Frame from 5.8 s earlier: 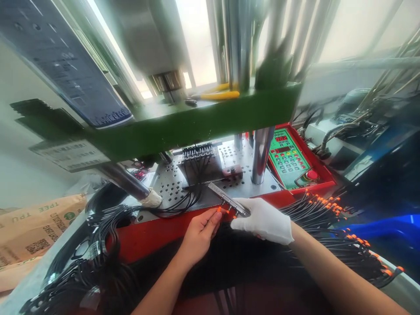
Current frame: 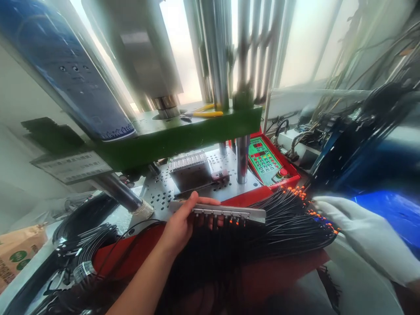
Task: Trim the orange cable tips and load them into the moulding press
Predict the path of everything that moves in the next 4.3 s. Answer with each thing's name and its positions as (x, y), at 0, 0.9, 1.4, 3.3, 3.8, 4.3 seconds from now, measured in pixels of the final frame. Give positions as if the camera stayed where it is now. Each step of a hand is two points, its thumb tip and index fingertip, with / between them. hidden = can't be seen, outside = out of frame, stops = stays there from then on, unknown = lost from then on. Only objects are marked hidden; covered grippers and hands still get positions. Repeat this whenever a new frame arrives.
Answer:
metal cable fixture bar: (220, 211) hidden hidden (236, 213) stops
metal cable fixture bar: hidden (239, 176) (241, 181) hidden hidden (227, 192)
small bunch of orange-tipped black cables: (220, 231) hidden hidden (231, 228) stops
small bunch of black cables with moulded ends: hidden (222, 215) (225, 216) hidden outside (69, 238)
left hand: (197, 194)/(219, 205) (229, 226)/(236, 251) (234, 231)/(242, 240) unknown
right hand: (320, 206)/(314, 203) (252, 192)/(242, 213) (256, 198)/(244, 218) unknown

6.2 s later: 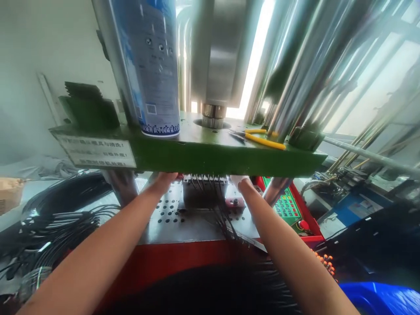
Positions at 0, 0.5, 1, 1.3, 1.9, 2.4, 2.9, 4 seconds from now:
left hand: (184, 163)/(185, 167) (188, 170)/(188, 173) (194, 181)/(189, 181) (188, 193)/(191, 187) (197, 189)/(199, 182) (205, 188)/(203, 187) (212, 186)/(207, 186) (219, 185)/(216, 186)

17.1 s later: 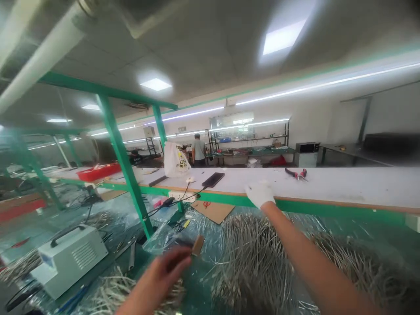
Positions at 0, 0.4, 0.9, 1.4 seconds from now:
black smartphone: (213, 180) (213, 178) (201, 179) (168, 188)
left hand: (198, 240)/(201, 235) (218, 176)/(214, 174) (208, 173)/(206, 177) (178, 186)/(168, 174)

